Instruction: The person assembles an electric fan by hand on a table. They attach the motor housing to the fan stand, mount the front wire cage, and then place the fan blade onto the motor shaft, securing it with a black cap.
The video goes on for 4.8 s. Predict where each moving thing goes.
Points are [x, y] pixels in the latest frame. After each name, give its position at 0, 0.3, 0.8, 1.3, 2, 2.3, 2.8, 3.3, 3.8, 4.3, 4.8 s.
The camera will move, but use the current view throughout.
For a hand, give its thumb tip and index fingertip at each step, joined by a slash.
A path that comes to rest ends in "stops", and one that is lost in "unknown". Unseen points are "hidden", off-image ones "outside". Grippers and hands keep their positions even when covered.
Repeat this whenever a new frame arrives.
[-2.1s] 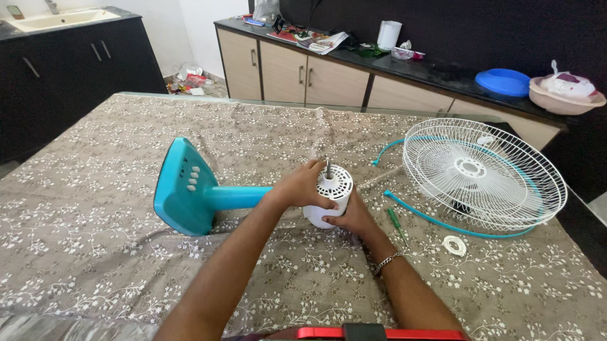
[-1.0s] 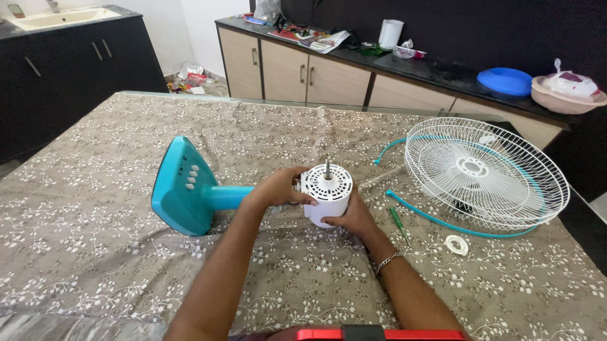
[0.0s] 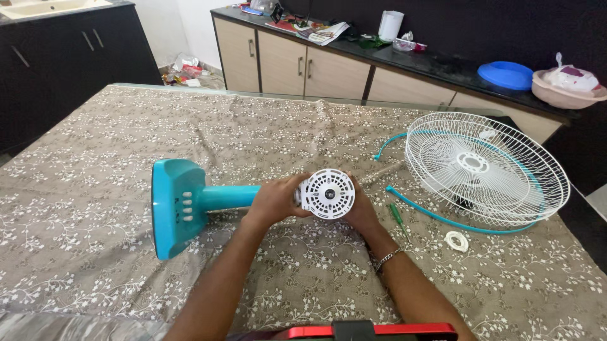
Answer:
white wire fan guard with open hub: [472, 163] [472, 163] [472, 163] [472, 163] [472, 163] [472, 163] [472, 163] [468, 164] [448, 131] [345, 136] [329, 170]
left hand: [316, 219]/[311, 175] [316, 217]/[311, 175] [327, 224]/[321, 168] [317, 213]/[319, 163] [319, 214]/[316, 163] [317, 210]/[318, 160] [317, 207]/[317, 157] [318, 216]/[318, 159] [319, 211]/[320, 157] [317, 193]/[312, 155] [314, 190]/[305, 151]
right hand: [330, 204]/[348, 173] [329, 206]/[343, 174] [327, 212]/[348, 174] [326, 206]/[342, 172] [328, 219]/[347, 173] [349, 193]/[354, 171] [421, 177]/[440, 166] [438, 190]/[440, 188] [442, 181]/[447, 171] [401, 251]/[403, 248] [385, 262]/[384, 255]

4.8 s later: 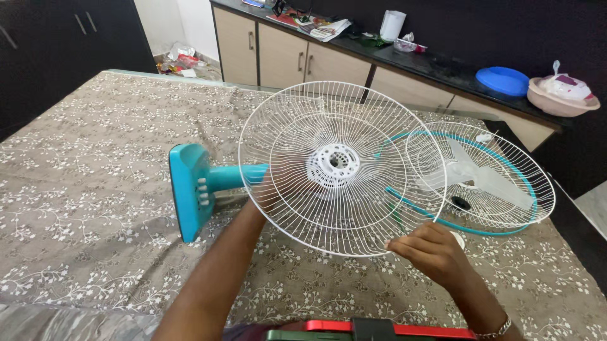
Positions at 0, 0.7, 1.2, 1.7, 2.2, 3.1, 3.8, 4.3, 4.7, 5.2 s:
teal fan stand with white motor housing: [249, 175] [247, 175] [246, 173] [247, 167] [250, 165] [250, 167] [250, 168] [235, 169] [246, 168] [244, 168]
white wire fan guard with open hub: [339, 162] [333, 168] [333, 176] [332, 172] [328, 162] [329, 168] stops
left hand: [321, 182]/[313, 143] [320, 187]/[309, 147] [271, 186]/[267, 162] [244, 118]/[254, 119] [238, 139]/[242, 129] [247, 183]/[232, 140] [243, 186]/[228, 147] [290, 169]/[260, 137] [333, 169]/[330, 160] [333, 172]/[331, 168]
right hand: [393, 253]/[391, 246] [353, 187]/[357, 156] [327, 180]/[328, 169] [330, 170]/[329, 162] [325, 146]/[323, 141] [330, 158]/[325, 156] [331, 161]/[326, 157] [331, 159]/[326, 157] [340, 159]/[350, 139] [416, 152]/[416, 155]

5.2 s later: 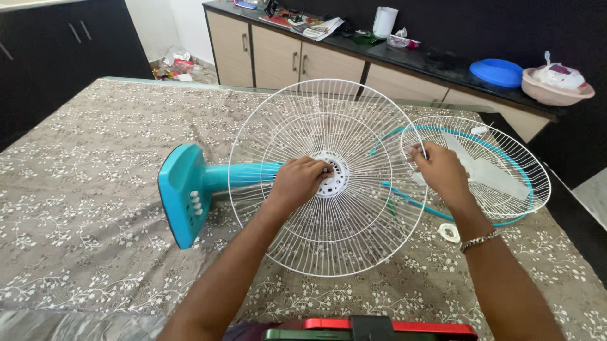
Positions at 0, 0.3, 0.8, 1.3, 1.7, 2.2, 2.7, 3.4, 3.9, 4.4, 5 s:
white plastic lock nut: [450, 232] [450, 232] [450, 232] [451, 236] [454, 201] [361, 163] [321, 168] stops
left hand: [330, 176]/[327, 172] [330, 175]/[327, 167] [332, 170]/[327, 163] [339, 204]/[336, 166] [342, 198]/[333, 165] [337, 198]/[332, 163] [334, 195]/[321, 146] [335, 196]/[328, 146] [335, 185]/[326, 148] [332, 184]/[328, 150] [331, 186]/[332, 153]
right hand: [412, 153]/[413, 156] [406, 131]/[409, 135] [439, 215]/[451, 215] [441, 238]/[458, 230] [441, 207]/[461, 187] [356, 175]/[360, 140] [335, 177]/[306, 168] [329, 172]/[324, 163] stops

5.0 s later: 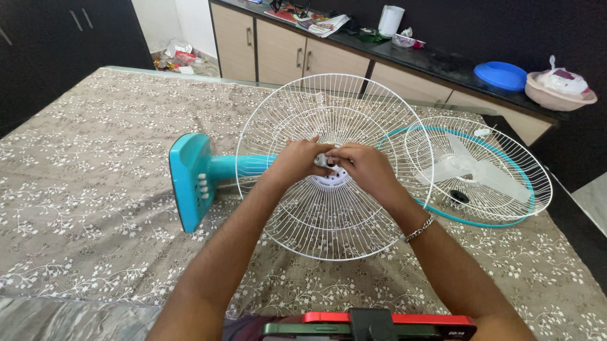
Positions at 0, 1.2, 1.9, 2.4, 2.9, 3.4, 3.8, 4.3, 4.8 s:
left hand: [334, 179]/[337, 146] [328, 195]/[333, 138] stops
right hand: [334, 162]/[331, 160] [331, 178]/[337, 153] [336, 185]/[325, 160] [341, 182]/[329, 158] [331, 181]/[345, 159] [331, 182]/[343, 150] [328, 180]/[340, 151] [330, 176]/[341, 153] [334, 177]/[333, 146]

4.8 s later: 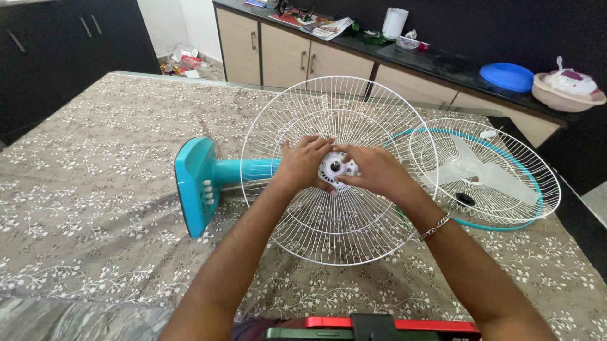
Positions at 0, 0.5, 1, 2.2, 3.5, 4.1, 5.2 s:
right hand: [337, 181]/[336, 151] [337, 176]/[353, 163] [337, 189]/[340, 156] [339, 189]/[341, 162] [327, 188]/[354, 177] [329, 182]/[344, 159] [327, 185]/[344, 159]

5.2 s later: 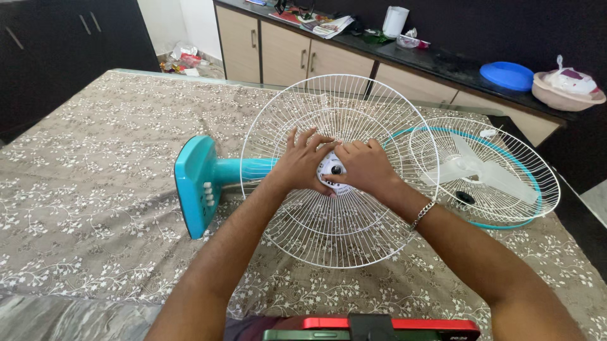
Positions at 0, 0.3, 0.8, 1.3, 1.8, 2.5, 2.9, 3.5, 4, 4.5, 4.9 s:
left hand: [331, 204]/[337, 144] [332, 203]/[335, 144] [332, 201]/[334, 142] [332, 198]/[336, 138] [329, 196]/[337, 135] [325, 196]/[336, 137] [324, 197]/[336, 136] [319, 197]/[338, 140] [319, 200]/[336, 140] [325, 197]/[335, 139] [326, 198]/[337, 138]
right hand: [327, 182]/[344, 156] [336, 186]/[335, 158] [332, 186]/[331, 158] [330, 178]/[334, 154] [338, 181]/[332, 154] [339, 185]/[343, 157] [324, 176]/[348, 160] [344, 180]/[325, 158] [347, 174]/[333, 158] [348, 178]/[329, 160] [333, 183]/[344, 159]

